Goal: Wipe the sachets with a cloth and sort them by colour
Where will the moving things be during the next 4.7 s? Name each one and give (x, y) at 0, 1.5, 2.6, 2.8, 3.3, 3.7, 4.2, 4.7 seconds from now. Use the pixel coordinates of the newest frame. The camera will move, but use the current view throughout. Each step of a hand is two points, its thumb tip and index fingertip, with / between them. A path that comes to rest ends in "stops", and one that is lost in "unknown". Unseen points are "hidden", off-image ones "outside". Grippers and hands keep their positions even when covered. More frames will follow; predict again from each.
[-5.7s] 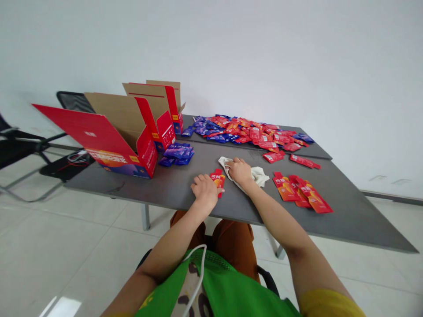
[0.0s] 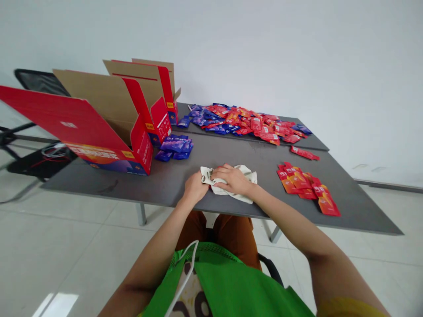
white cloth: (233, 183) (238, 182) (240, 178) (229, 186) (234, 190) (241, 191) (251, 180) (234, 185)
red sachet: hidden (215, 185) (215, 184) (211, 192) (214, 197) (212, 191) (216, 185) (214, 192)
left hand: (208, 180)/(209, 176) (208, 180)/(208, 170) (214, 196)/(208, 180) (208, 200)/(204, 185) (215, 202)/(212, 186) (211, 202)/(211, 190) (216, 202)/(214, 194) (218, 199)/(215, 196)
right hand: (214, 186)/(210, 181) (224, 173)/(216, 172) (237, 165)/(227, 165) (221, 181)/(215, 180) (212, 187)/(209, 185) (215, 185)/(212, 182) (228, 165)/(227, 164) (211, 185)/(207, 185)

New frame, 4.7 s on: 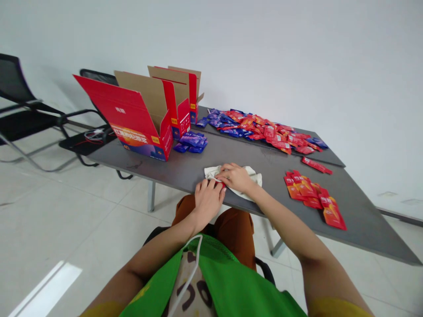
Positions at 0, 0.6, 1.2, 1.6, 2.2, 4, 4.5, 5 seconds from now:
white cloth: (241, 181) (250, 183) (259, 184) (241, 190) (248, 178) (249, 183) (245, 174) (244, 178)
red sachet: (221, 184) (223, 177) (225, 175) (231, 169) (224, 175) hidden (298, 181) (287, 185)
left hand: (224, 190)/(222, 188) (221, 188)/(222, 186) (221, 190)/(220, 187) (219, 191)/(220, 187) (221, 190)/(220, 188) (272, 146)/(268, 149) (310, 194)/(307, 195) (257, 139)/(255, 138)
right hand: (219, 178)/(216, 178) (229, 169)/(225, 159) (239, 168)/(238, 164) (216, 178)/(216, 175) (235, 158)/(235, 157) (221, 175)/(218, 170) (219, 176)/(217, 171) unknown

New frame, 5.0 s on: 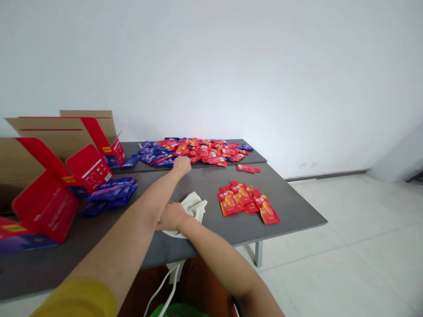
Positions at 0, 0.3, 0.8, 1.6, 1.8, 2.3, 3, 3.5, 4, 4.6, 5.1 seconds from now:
white cloth: (187, 211) (188, 213) (194, 214) (193, 229) (203, 243) (191, 201) (187, 213) (175, 195) (187, 203) (190, 203) (185, 209)
red sachet: hidden hidden hidden (166, 190) (166, 210) (160, 205) (155, 201) (163, 208) (159, 208) (156, 207) (155, 205)
left hand: (190, 164)/(189, 164) (195, 165)/(193, 159) (194, 163)/(194, 159) (156, 180)/(160, 179) (157, 197)/(162, 198) (178, 225)/(165, 204) (165, 229)/(169, 218) (156, 230)/(160, 218) stops

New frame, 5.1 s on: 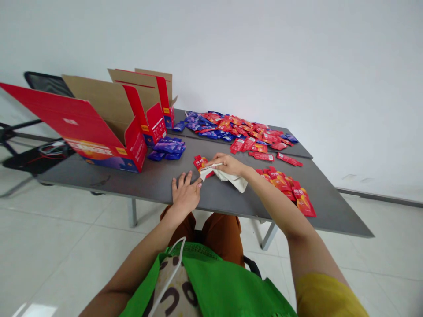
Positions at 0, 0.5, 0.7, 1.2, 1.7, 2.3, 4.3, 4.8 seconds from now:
white cloth: (229, 176) (221, 161) (223, 164) (224, 170) (218, 166) (224, 163) (224, 176) (230, 180)
left hand: (200, 184)/(202, 178) (199, 184)/(202, 176) (199, 185)/(202, 176) (200, 185)/(203, 176) (199, 185)/(202, 176) (200, 185)/(202, 176) (203, 169)/(203, 173) (201, 170)/(204, 175)
right hand: (212, 168)/(204, 167) (204, 156)/(200, 153) (208, 155)/(203, 153) (208, 166)/(201, 164) (207, 157)/(201, 155) (208, 161)/(203, 157) (210, 168)/(208, 162) (213, 169)/(212, 165)

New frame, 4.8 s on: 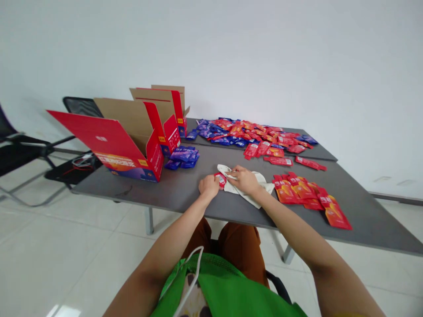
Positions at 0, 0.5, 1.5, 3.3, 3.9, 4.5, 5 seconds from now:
white cloth: (248, 187) (239, 189) (231, 192) (249, 193) (247, 189) (244, 194) (241, 192)
red sachet: (220, 180) (230, 169) (264, 163) (276, 188) stops
red sachet: (251, 151) (251, 151) (251, 151) (251, 151) (216, 176) (217, 175) (215, 180)
left hand: (217, 177)/(220, 182) (213, 176)/(217, 181) (262, 171)/(264, 158) (254, 150)/(250, 149) (213, 172)/(216, 175) (220, 187)/(219, 181) (226, 190)/(218, 179)
right hand: (230, 176)/(228, 172) (220, 179)/(217, 177) (214, 182)/(213, 181) (225, 179)/(228, 177) (231, 175)/(228, 166) (220, 181)/(221, 177) (223, 172)/(228, 179)

